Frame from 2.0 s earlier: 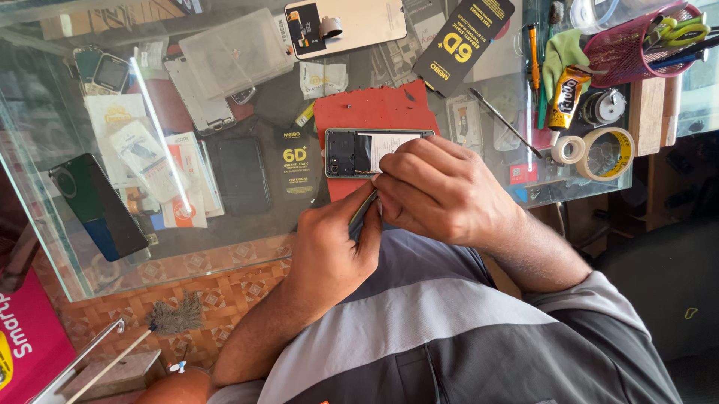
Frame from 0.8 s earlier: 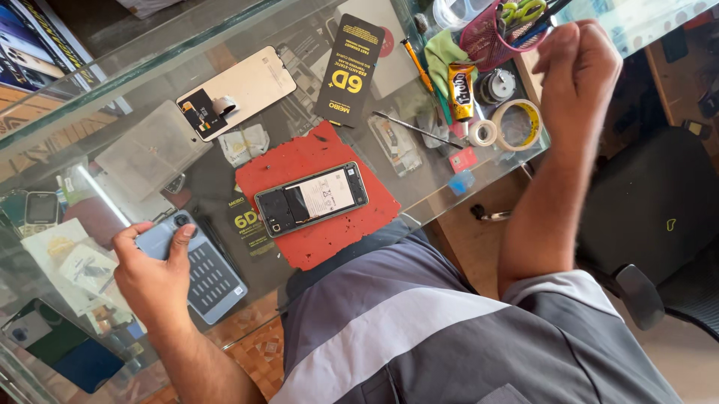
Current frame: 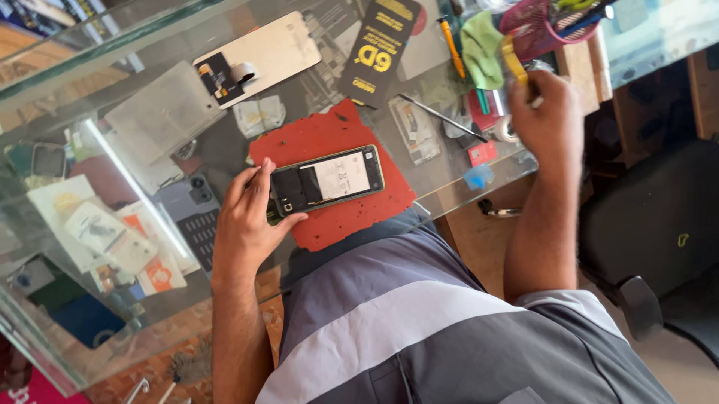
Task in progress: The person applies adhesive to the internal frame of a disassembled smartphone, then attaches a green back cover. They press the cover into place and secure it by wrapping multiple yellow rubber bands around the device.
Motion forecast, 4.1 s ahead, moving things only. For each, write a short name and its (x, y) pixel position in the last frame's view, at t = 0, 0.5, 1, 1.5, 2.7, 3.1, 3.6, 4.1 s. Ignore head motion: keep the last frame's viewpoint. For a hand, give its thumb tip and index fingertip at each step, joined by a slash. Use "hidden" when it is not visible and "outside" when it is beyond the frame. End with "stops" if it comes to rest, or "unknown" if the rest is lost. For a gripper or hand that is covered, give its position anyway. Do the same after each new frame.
yellow T-7000 glue tube: (518, 70) (377, 244) (363, 225) (352, 233) (314, 183) (310, 181) (309, 186) (315, 201)
small white glue cap: (415, 177) (326, 240) (338, 252) hidden (213, 225) hidden hidden hidden
left hand: (302, 218)/(266, 159) (341, 250)/(343, 206) (327, 262)/(315, 242) (300, 250)/(303, 262) (285, 223)/(219, 197) (285, 223)/(219, 194) stops
right hand: (517, 87)/(529, 84) (362, 271)/(359, 258) (362, 204)/(356, 219) (341, 247)/(348, 235) (320, 192)/(278, 176) (315, 191)/(274, 173) (319, 197)/(276, 180) (325, 210)/(280, 196)

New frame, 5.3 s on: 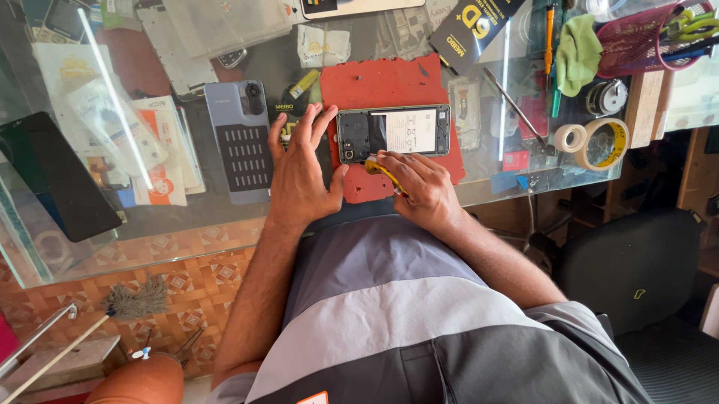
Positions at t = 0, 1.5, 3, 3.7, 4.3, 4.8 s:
yellow T-7000 glue tube: (386, 176) (471, 170) (469, 124) (436, 127) (410, 128) (385, 125)
left hand: (343, 164)/(313, 109) (361, 157)/(323, 103) (357, 160)/(323, 107) (354, 164)/(321, 109) stops
right hand: (403, 186)/(381, 154) (481, 182)/(476, 148) (477, 141)/(473, 102) (448, 140)/(438, 104) (419, 140)/(409, 105) (395, 138)/(381, 105)

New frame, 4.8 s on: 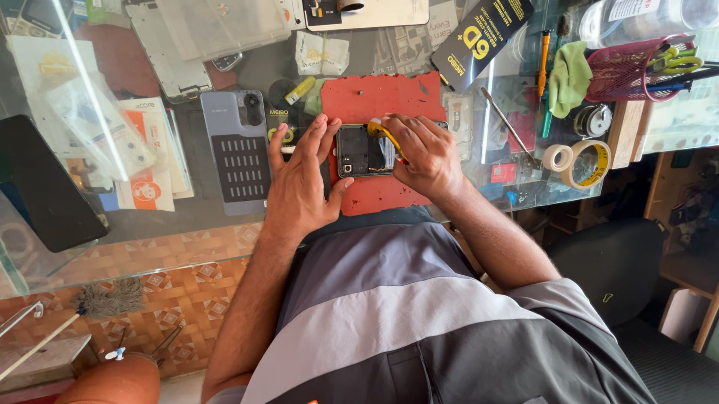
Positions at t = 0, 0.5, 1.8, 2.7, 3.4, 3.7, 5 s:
green phone back cover with grey inside: (238, 151) (238, 151) (238, 151) (238, 151) (238, 151) (238, 151) (376, 231)
yellow T-7000 glue tube: (389, 138) (364, 139) (420, 173) (489, 148) (395, 164) (387, 172) (603, 136)
left hand: (351, 175)/(321, 120) (351, 179)/(316, 118) (357, 176)/(325, 115) (367, 180)/(335, 118) (362, 185)/(331, 127) (307, 184)/(310, 169) (415, 200)/(424, 184)
right hand: (397, 150)/(386, 119) (377, 154)/(363, 118) (408, 178)/(406, 158) (484, 153)/(487, 133) (402, 176)/(383, 142) (401, 177)/(377, 149) (460, 187)/(467, 172)

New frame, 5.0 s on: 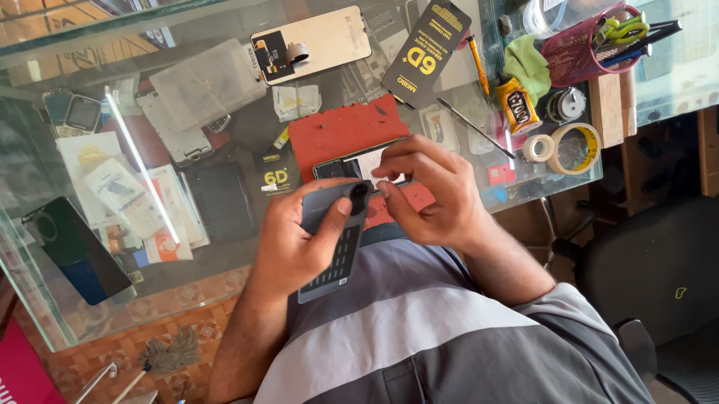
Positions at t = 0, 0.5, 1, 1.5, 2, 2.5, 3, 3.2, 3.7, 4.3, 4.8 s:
green phone back cover with grey inside: (331, 239) (360, 221) (349, 240) (360, 230) (365, 231) (353, 240) (349, 261) (346, 259) (372, 224) (396, 213) (406, 210)
left hand: (349, 203)/(359, 188) (371, 218)/(379, 194) (374, 222)/(383, 200) (378, 221)/(388, 192) (380, 223)/(391, 192) (380, 219)/(392, 201) (379, 222)/(391, 218) (373, 214)/(388, 206) (395, 216)/(407, 186) (410, 214)/(424, 182) (425, 209)/(441, 182)
right hand: (390, 184)/(386, 170) (383, 198)/(383, 190) (397, 197)/(398, 191) (396, 198)/(399, 188) (388, 199)/(400, 192) (395, 194)/(399, 188) (413, 186)/(412, 194) (429, 184)/(426, 190) (414, 187)/(416, 184) (432, 190)/(428, 190) (446, 188)/(443, 185)

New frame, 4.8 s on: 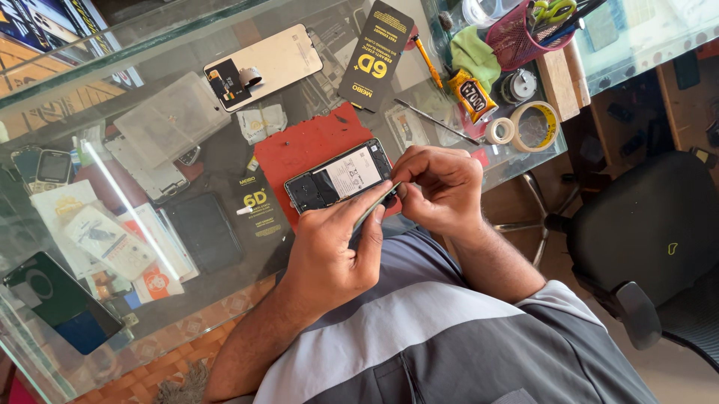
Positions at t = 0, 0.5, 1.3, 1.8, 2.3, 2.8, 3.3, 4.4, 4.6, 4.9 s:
green phone back cover with grey inside: (368, 213) (367, 213) (368, 217) (368, 217) (368, 217) (363, 219) (316, 208) (320, 189) stops
left hand: (378, 211)/(388, 183) (378, 210)/(385, 179) (379, 217)/(388, 182) (379, 216)/(386, 183) (379, 218)/(388, 184) (376, 211)/(383, 181) (262, 162)/(279, 187) (299, 232)/(256, 192) (298, 230)/(256, 194) (297, 225)/(257, 193)
right hand: (402, 186)/(398, 183) (404, 185)/(398, 177) (402, 181)/(399, 180) (402, 182)/(397, 180) (406, 184)/(402, 181) (399, 186)/(397, 182) (365, 211)/(305, 208) (354, 208)/(317, 188) stops

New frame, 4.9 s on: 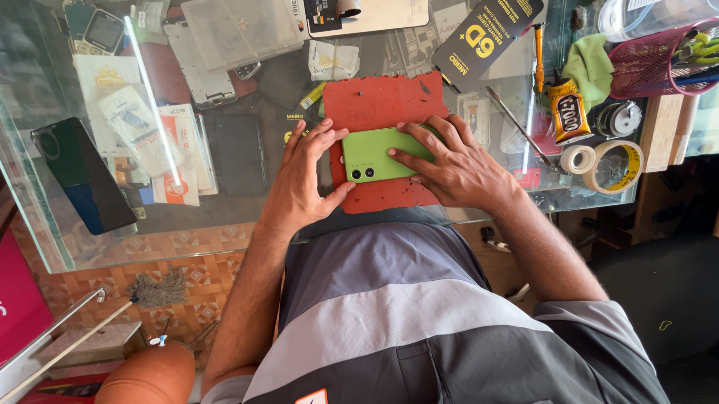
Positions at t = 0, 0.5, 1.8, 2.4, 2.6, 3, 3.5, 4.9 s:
green phone back cover with grey inside: (392, 154) (394, 154) (406, 144) (405, 142) (408, 143) (413, 147) (436, 159) (448, 155)
opened smartphone with exposed battery: (392, 156) (393, 156) (394, 151) (393, 148) (395, 149) (398, 152) (422, 161) (431, 157)
left hand: (353, 182)/(334, 134) (359, 183)/(340, 123) (417, 175)/(440, 148) (421, 163)/(441, 135) (426, 157)/(436, 115) (443, 159)/(441, 117) (444, 165)/(426, 164) (444, 161)/(437, 154)
right hand: (417, 182)/(391, 152) (416, 180)/(392, 153) (456, 157)/(462, 126) (451, 158)/(449, 123) (449, 151)/(454, 121) (454, 149)/(464, 124) (456, 161)/(465, 146) (502, 156)/(484, 120)

